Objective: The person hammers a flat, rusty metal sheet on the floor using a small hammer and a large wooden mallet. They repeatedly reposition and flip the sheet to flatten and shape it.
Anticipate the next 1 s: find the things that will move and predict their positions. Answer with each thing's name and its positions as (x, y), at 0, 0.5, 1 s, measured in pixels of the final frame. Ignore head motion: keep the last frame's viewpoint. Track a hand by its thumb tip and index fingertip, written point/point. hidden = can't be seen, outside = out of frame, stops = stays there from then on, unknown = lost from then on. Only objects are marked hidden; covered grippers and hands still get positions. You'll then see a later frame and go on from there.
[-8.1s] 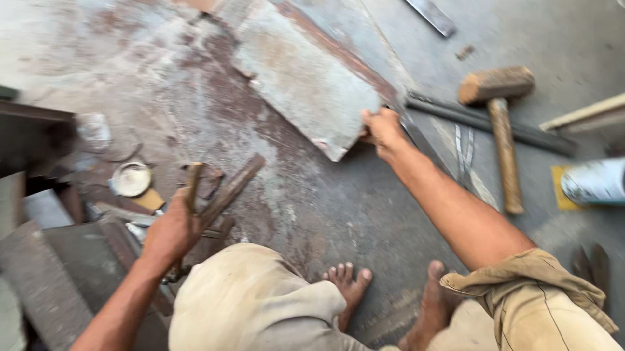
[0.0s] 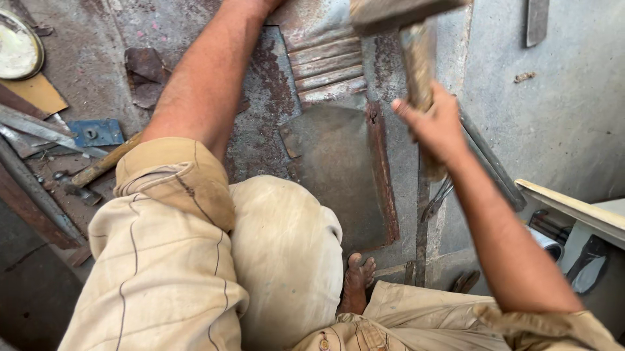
large wooden mallet: (417, 49) (486, 128) (486, 128)
right hand: (394, 106)/(410, 92) (439, 188)/(449, 180) (372, 221)/(392, 214)

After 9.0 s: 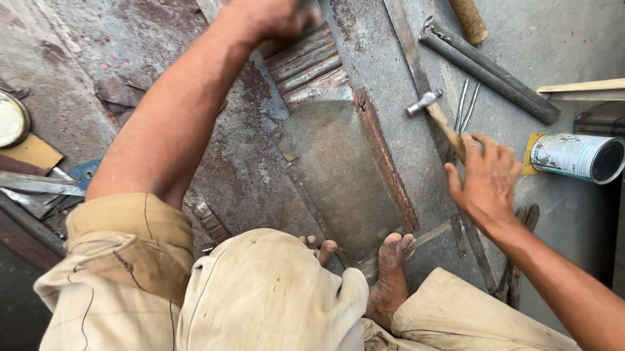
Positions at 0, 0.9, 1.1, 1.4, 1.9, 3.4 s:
rusty ribbed metal sheet: hidden (345, 24) (282, 77) (285, 85) (284, 83) (284, 75)
large wooden mallet: (467, 15) (467, 15) (467, 15) (467, 15) outside (422, 39)
small ball-peen hammer: (449, 132) (441, 153) stops
right hand: (441, 168)/(460, 135) (393, 192)/(402, 183) (346, 189)/(347, 175) (322, 183)/(334, 164) outside (346, 110)/(354, 122)

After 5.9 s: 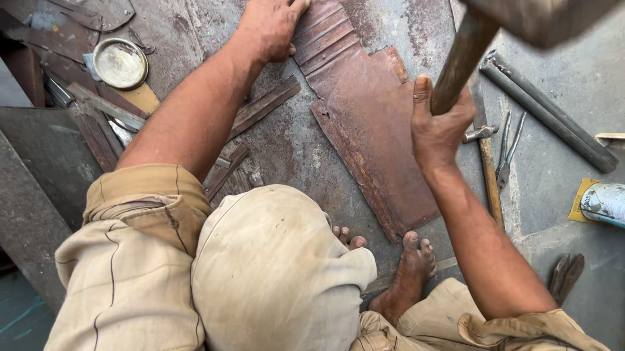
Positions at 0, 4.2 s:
large wooden mallet: (488, 24) (408, 63)
right hand: (410, 84)/(418, 98) (399, 78)/(411, 78)

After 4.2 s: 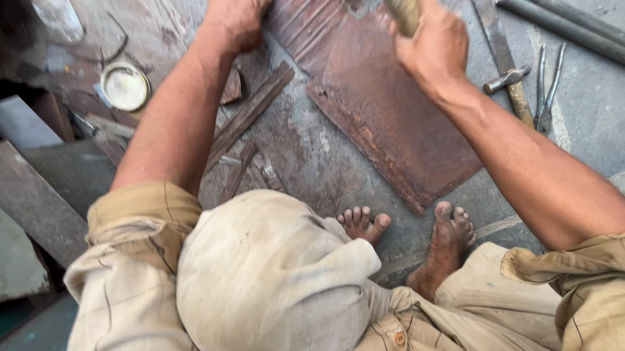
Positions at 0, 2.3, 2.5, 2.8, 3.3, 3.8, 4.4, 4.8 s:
rusty ribbed metal sheet: (347, 59) (347, 68) (346, 66) (344, 60) (340, 53) (327, 38) outside outside
large wooden mallet: (402, 12) (339, 48) (354, 41) (397, 34) outside outside stops
right hand: (398, 32)/(412, 28) (400, 86)/(398, 79) (400, 77)/(399, 68) (421, 64)/(421, 56) unknown

